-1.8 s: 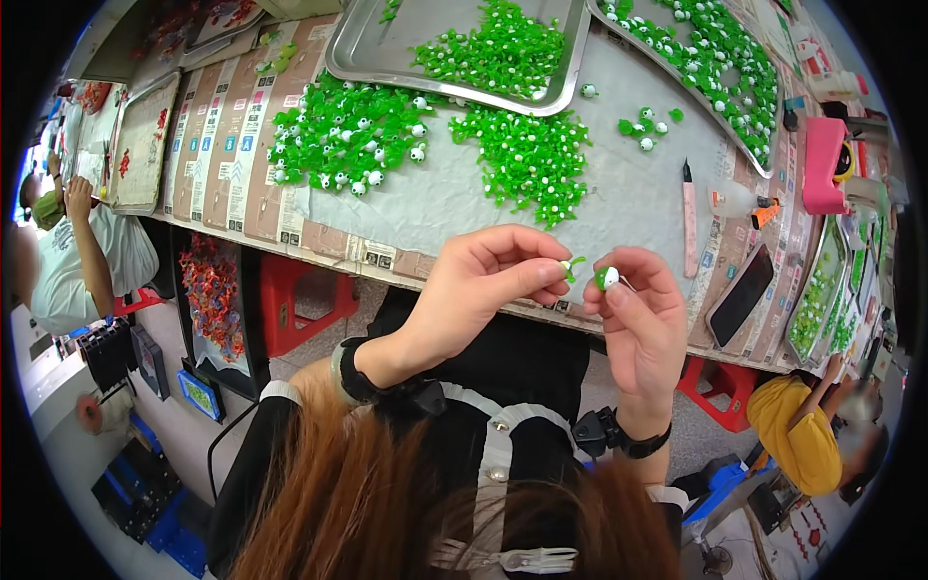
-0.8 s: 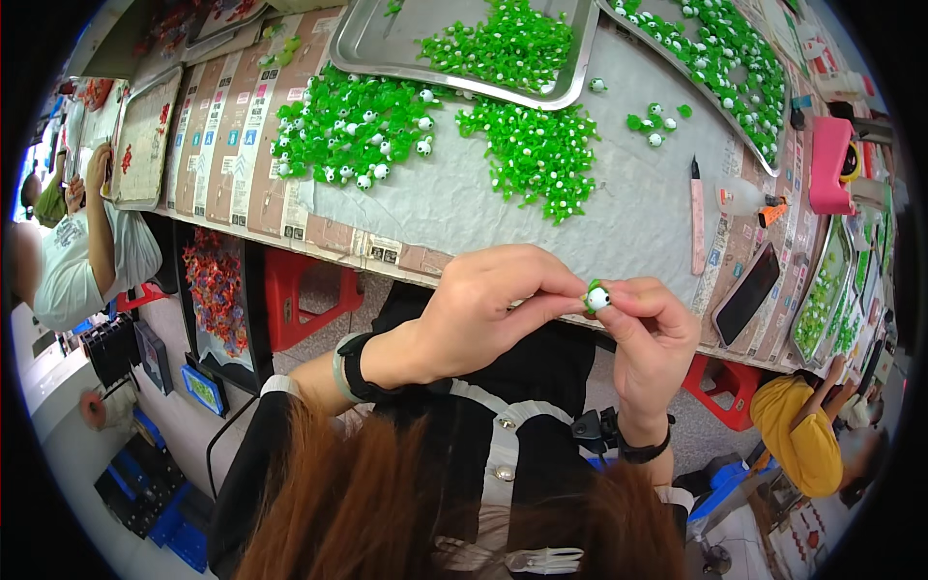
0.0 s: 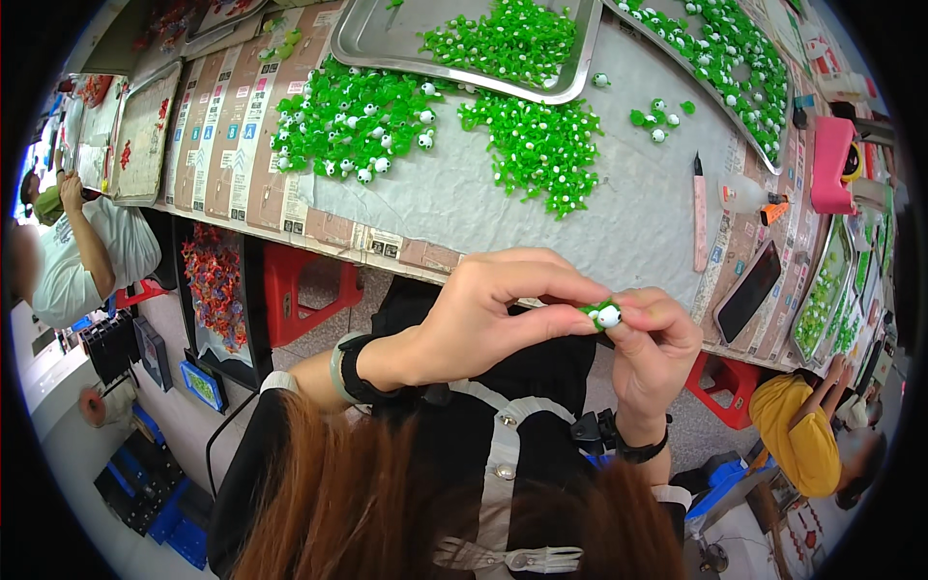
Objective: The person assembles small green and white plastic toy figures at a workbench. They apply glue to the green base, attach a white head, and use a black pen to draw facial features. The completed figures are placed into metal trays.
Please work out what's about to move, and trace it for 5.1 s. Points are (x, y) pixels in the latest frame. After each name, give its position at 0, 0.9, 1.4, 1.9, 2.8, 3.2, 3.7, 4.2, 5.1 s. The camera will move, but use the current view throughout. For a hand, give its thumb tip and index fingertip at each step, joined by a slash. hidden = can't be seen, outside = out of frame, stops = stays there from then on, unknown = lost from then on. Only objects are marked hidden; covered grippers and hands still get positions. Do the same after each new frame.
small green toy body: (592, 312) (596, 304) (593, 288) (595, 285) (595, 320) (596, 319) (602, 290) (598, 297) hidden
green and white toy head: (609, 315) (613, 310) (610, 292) (602, 277) (614, 321) (613, 318) (614, 284) (611, 290) (675, 125)
small translucent glue bottle: (742, 196) (742, 196) (742, 196) (742, 196) (742, 196) (742, 196) (742, 196) (742, 196) (772, 226)
left hand: (575, 324)/(596, 296) (584, 316)/(599, 298) (590, 298)/(603, 281) (579, 274)/(592, 274) (586, 334)/(596, 307) (586, 330)/(598, 304) (586, 302)/(595, 284) (581, 309)/(587, 307) (672, 124)/(666, 110)
right hand: (609, 328)/(627, 318) (616, 321)/(626, 313) (619, 301)/(623, 289) (618, 275)/(612, 273) (614, 330)/(629, 324) (616, 325)/(629, 316) (616, 302)/(628, 278) (612, 310)/(626, 279) (731, 224)/(767, 214)

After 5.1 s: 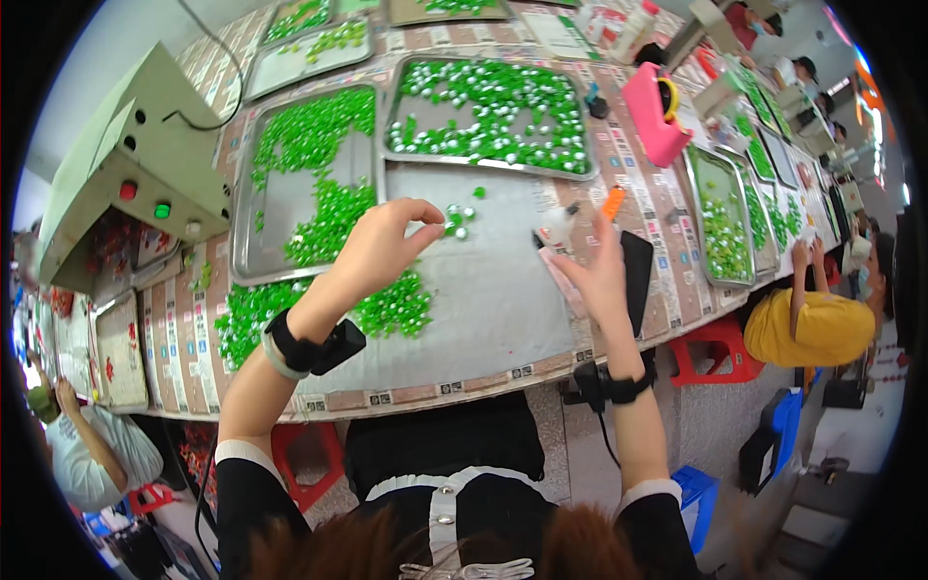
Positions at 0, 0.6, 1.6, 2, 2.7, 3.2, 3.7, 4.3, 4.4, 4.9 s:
green and white toy head: (442, 228) (475, 127) hidden hidden hidden hidden hidden hidden hidden hidden
small translucent glue bottle: (583, 229) (660, 209) stops
metal tray of green and white toy heads: (490, 115) (490, 115) (490, 115) (490, 115) (490, 115) (490, 115) (490, 115) (477, 111) (475, 113) (475, 102)
handful of green and white toy heads: hidden (505, 148) (503, 151) (505, 153) (503, 160) (487, 202) (478, 208) stops
left hand: (436, 231)/(434, 221) (472, 133)/(469, 130) (472, 124)/(456, 114) (483, 129)/(464, 122) (494, 113)/(494, 126) (474, 163)/(477, 174) (430, 199)/(434, 195) (402, 186)/(400, 168) (406, 183)/(399, 164) (401, 162)/(400, 157)
right hand: (559, 253)/(589, 219) (656, 223)/(674, 207) (553, 134)/(569, 124) (530, 134)/(546, 132) (506, 116)/(505, 130) (488, 160)/(486, 166) (524, 193)/(519, 173) (534, 155)/(537, 153) (539, 178)/(544, 178) (537, 177)/(538, 169)

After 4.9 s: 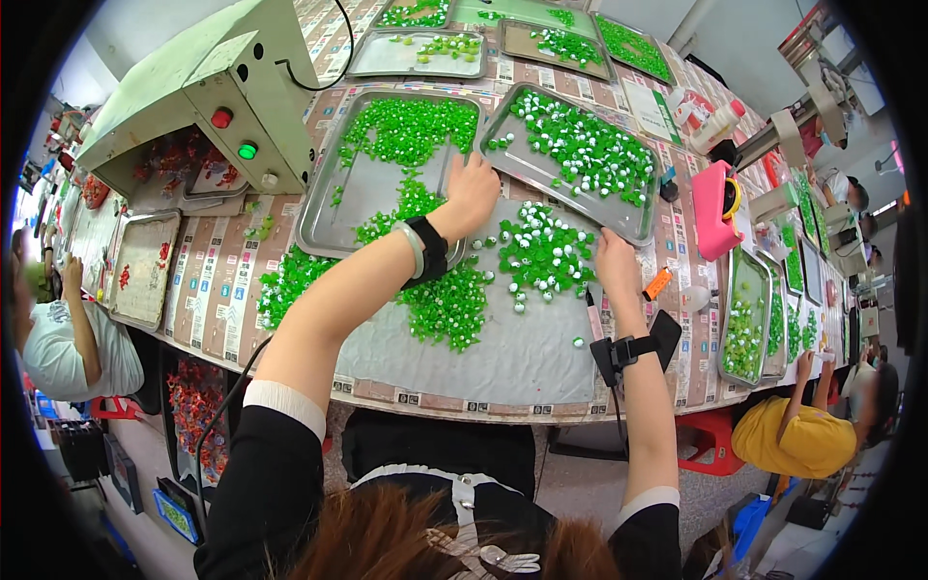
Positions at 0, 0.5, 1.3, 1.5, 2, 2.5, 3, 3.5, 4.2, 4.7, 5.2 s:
pink pen with black tip: (596, 323) (596, 323) (596, 323) hidden hidden hidden (612, 333) (617, 328) (623, 323) stops
metal tray of green and white toy heads: (571, 155) (572, 156) (573, 158) (573, 158) (573, 158) (573, 158) (573, 158) (573, 158) (570, 151) (556, 148) (545, 148)
handful of green and white toy heads: (545, 251) (545, 251) (538, 253) (536, 261) (530, 284) (528, 292) (538, 296) (534, 294) (521, 298) stops
left hand: (487, 186)/(487, 180) (481, 189)/(484, 182) (536, 206)/(533, 198) (544, 216)/(546, 205) (540, 225)/(545, 203) (529, 252)/(529, 247) (587, 275)/(591, 271) (533, 250)/(535, 239) (534, 250)/(531, 227) (533, 268)/(533, 249) (469, 220)/(470, 191)
right hand: (604, 239)/(606, 232) (580, 234)/(589, 221) (563, 224)/(569, 210) (545, 228)/(551, 211) (555, 237)/(564, 209) (550, 278)/(549, 254) (617, 357)/(625, 337) (587, 267)/(596, 244) (603, 242)/(611, 239) (527, 210)/(535, 210) (560, 229)/(568, 224)

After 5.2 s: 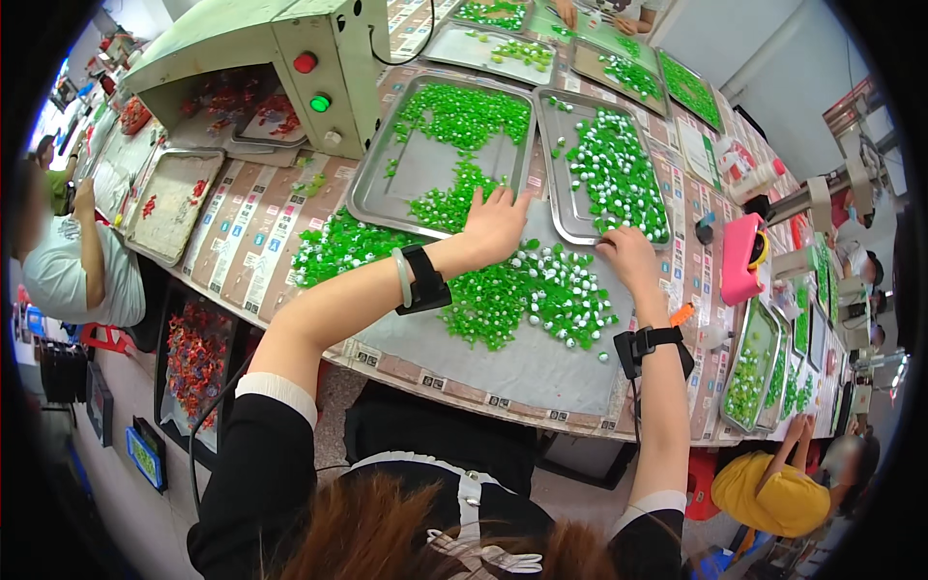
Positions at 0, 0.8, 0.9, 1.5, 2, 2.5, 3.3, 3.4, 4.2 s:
metal tray of green and white toy heads: (603, 168) (602, 180) (597, 179) (596, 180) (593, 188) (600, 189) (608, 201) stops
left hand: (519, 221)/(526, 193) (497, 233)/(506, 226) (512, 235)/(517, 228) (519, 254)/(522, 238) (530, 203)/(516, 178) (530, 198)/(525, 187) (482, 326)/(496, 298) (480, 339)/(495, 312) (488, 369)/(500, 355)
right hand: (601, 247)/(609, 244) (568, 239)/(581, 238) (567, 237)/(578, 234) (582, 242)/(575, 234) (580, 257)/(576, 255) (569, 263)/(575, 259) (555, 346)/(576, 305) (551, 358)/(572, 317) (529, 366)/(538, 351)

